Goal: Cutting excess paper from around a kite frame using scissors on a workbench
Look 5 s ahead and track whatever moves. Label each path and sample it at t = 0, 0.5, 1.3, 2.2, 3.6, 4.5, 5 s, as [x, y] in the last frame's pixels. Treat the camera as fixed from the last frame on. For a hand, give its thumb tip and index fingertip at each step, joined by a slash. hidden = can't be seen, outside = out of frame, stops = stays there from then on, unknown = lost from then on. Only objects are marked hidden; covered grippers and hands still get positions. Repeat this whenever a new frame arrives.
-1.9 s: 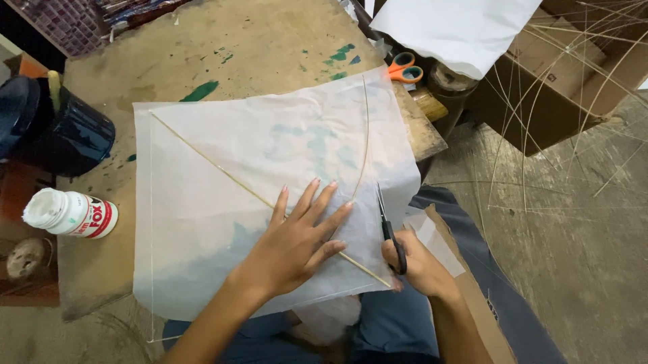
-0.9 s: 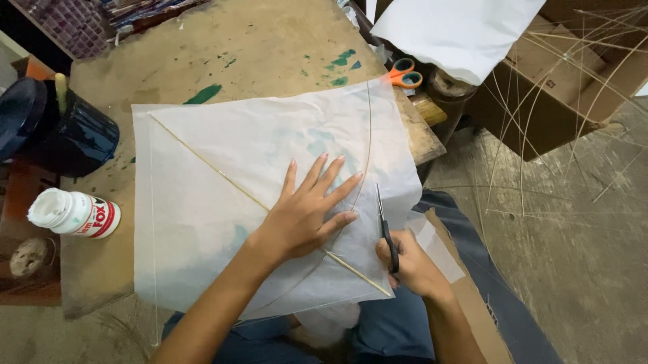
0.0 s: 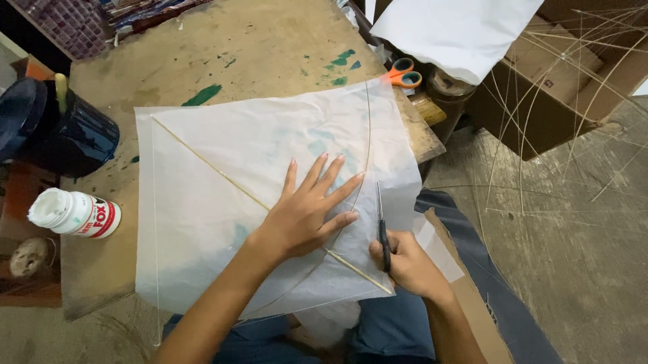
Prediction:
white paper kite with bamboo frame: [271, 202] [276, 210] [274, 209] [274, 214] [276, 218] [272, 220] [268, 218]
black-handled scissors: [383, 231] [387, 226] [384, 227] [385, 222] [386, 215] stops
left hand: [355, 217]/[362, 178] [360, 226]/[366, 186] [360, 228]/[367, 188] [364, 239]/[373, 198] [371, 217]/[377, 176] [369, 221]/[376, 180] [355, 203]/[354, 164]
right hand: [369, 242]/[385, 260] [367, 237]/[384, 262] [362, 239]/[381, 261] [363, 231]/[384, 258] [367, 222]/[385, 249] stops

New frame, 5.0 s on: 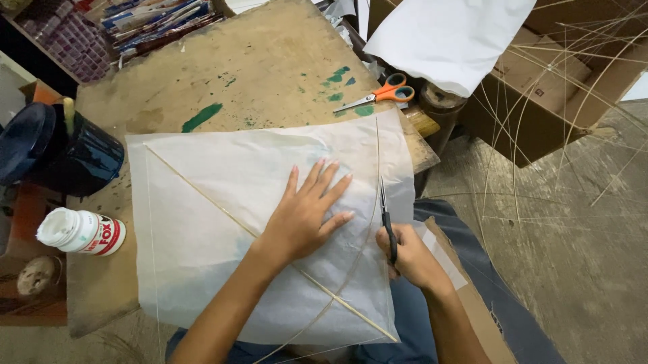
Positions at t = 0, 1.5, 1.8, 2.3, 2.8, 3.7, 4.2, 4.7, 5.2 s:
white paper kite with bamboo frame: [269, 232] [267, 236] [267, 237] [267, 237] [266, 237] [270, 243] [265, 241] [270, 244] [275, 248]
black-handled scissors: [387, 222] [387, 218] [387, 216] [389, 216] [388, 212] [395, 229] [392, 214] stops
left hand: [354, 214]/[352, 177] [353, 226]/[354, 189] [352, 227]/[353, 190] [351, 228]/[353, 191] [351, 227]/[353, 190] [349, 237]/[355, 200] [350, 236]/[354, 196] [310, 187]/[310, 157] [301, 182]/[294, 173]
right hand: [367, 232]/[385, 258] [363, 229]/[382, 255] [368, 225]/[384, 249] [368, 225]/[387, 255] [371, 220]/[385, 246] [385, 236]/[393, 273] [372, 225]/[389, 252] [371, 221]/[389, 249] [375, 215]/[388, 248]

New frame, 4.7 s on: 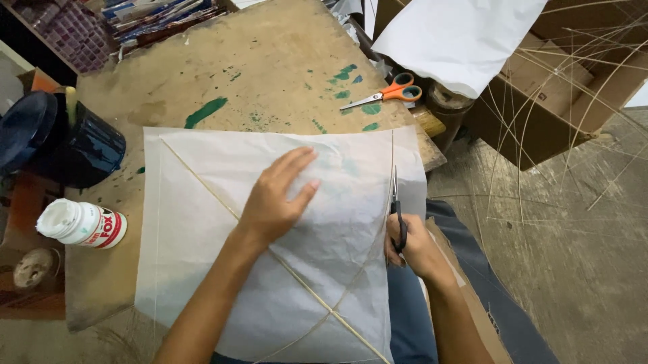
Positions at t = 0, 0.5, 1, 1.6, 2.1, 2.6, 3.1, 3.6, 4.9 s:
white paper kite with bamboo frame: [275, 241] [280, 245] [280, 247] [279, 246] [279, 246] [278, 245] [275, 241] [279, 243] [279, 255]
black-handled scissors: [397, 210] [399, 209] [399, 209] [398, 210] [401, 208] [398, 202] [399, 196] [399, 196] [406, 205]
left hand: [317, 184]/[318, 154] [308, 178]/[301, 169] [334, 206]/[324, 159] [334, 204]/[324, 159] [333, 204]/[323, 159] [334, 205]/[323, 160] [336, 206]/[323, 160] [336, 208]/[327, 159] [337, 231]/[333, 177]
right hand: [377, 220]/[395, 248] [382, 214]/[393, 248] [379, 215]/[394, 248] [379, 220]/[397, 248] [385, 213]/[401, 255] [378, 211]/[397, 241] [383, 202]/[398, 234] [378, 204]/[397, 233] [390, 215]/[402, 241]

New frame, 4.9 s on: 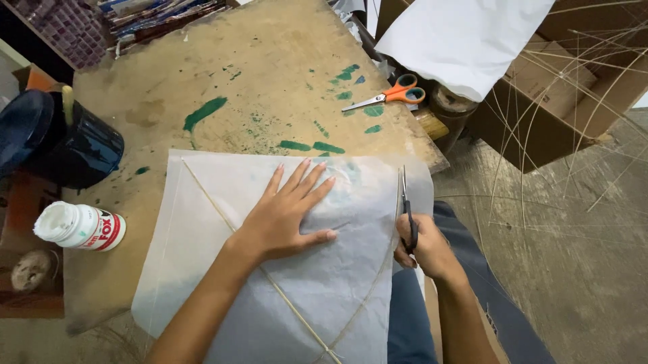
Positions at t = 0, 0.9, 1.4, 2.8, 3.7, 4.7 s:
white paper kite with bamboo frame: [279, 260] [276, 262] [274, 263] [280, 254] [275, 257] [283, 223]
black-handled scissors: [408, 209] [408, 206] [409, 206] [447, 222] [431, 232] [421, 228]
left hand: [338, 236]/[335, 181] [338, 247]/[337, 189] [336, 250]/[337, 192] [343, 190]/[328, 154] [312, 197]/[290, 160] [337, 175]/[323, 142]
right hand: [392, 219]/[403, 246] [393, 215]/[405, 243] [392, 216]/[409, 243] [444, 234]/[412, 240] [429, 249]/[405, 265] [414, 241]/[393, 244]

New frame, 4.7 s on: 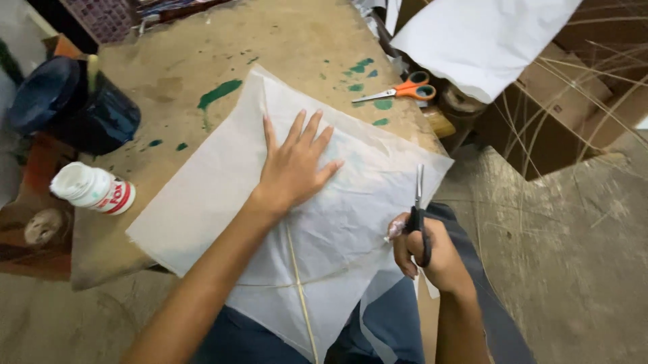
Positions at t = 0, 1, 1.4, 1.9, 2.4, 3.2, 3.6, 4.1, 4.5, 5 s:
white paper kite with bamboo frame: [286, 204] [296, 180] [291, 164] [296, 158] [293, 156] [288, 140] [287, 137] [282, 136] [277, 135] [296, 133]
black-handled scissors: [417, 217] [416, 226] [419, 226] [421, 235] [413, 240] [405, 252] [404, 257] [398, 248] [395, 241] [394, 255]
left hand: [342, 162]/[331, 130] [349, 175]/[342, 140] [363, 190]/[351, 158] [359, 219]/[361, 174] [374, 215]/[371, 177] [338, 204]/[346, 163] [367, 214]/[368, 177] [353, 206]/[360, 178] [352, 195]/[356, 169] [357, 209]/[361, 178]
right hand: [410, 229]/[389, 232] [407, 236]/[388, 238] [412, 237]/[393, 238] [412, 248]/[393, 247] [404, 253]/[388, 253] [399, 269]/[381, 268] [404, 271]/[380, 273] [400, 261]/[374, 262] [395, 257]/[370, 255] [395, 273]/[369, 268]

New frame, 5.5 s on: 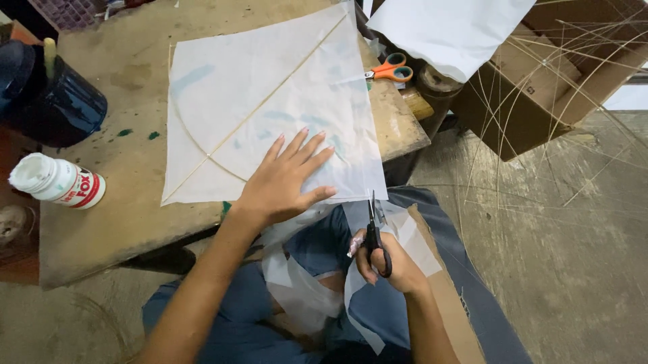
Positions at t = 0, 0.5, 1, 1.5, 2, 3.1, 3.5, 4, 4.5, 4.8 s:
black-handled scissors: [374, 236] [380, 236] [383, 243] [372, 241] [381, 232] [383, 233] [383, 233] [381, 234] [385, 230] [383, 225]
left hand: [337, 190]/[333, 153] [338, 193]/[333, 152] [338, 204]/[334, 149] [338, 202]/[333, 150] [330, 184]/[334, 151] [343, 172]/[348, 141] stops
right hand: [374, 249]/[349, 247] [378, 253]/[353, 244] [384, 264]/[356, 260] [372, 257]/[349, 258] [380, 245]/[358, 252] [379, 257]/[366, 260] [377, 249]/[367, 260] [372, 260]/[370, 262] [373, 240]/[366, 256] [379, 235]/[385, 269]

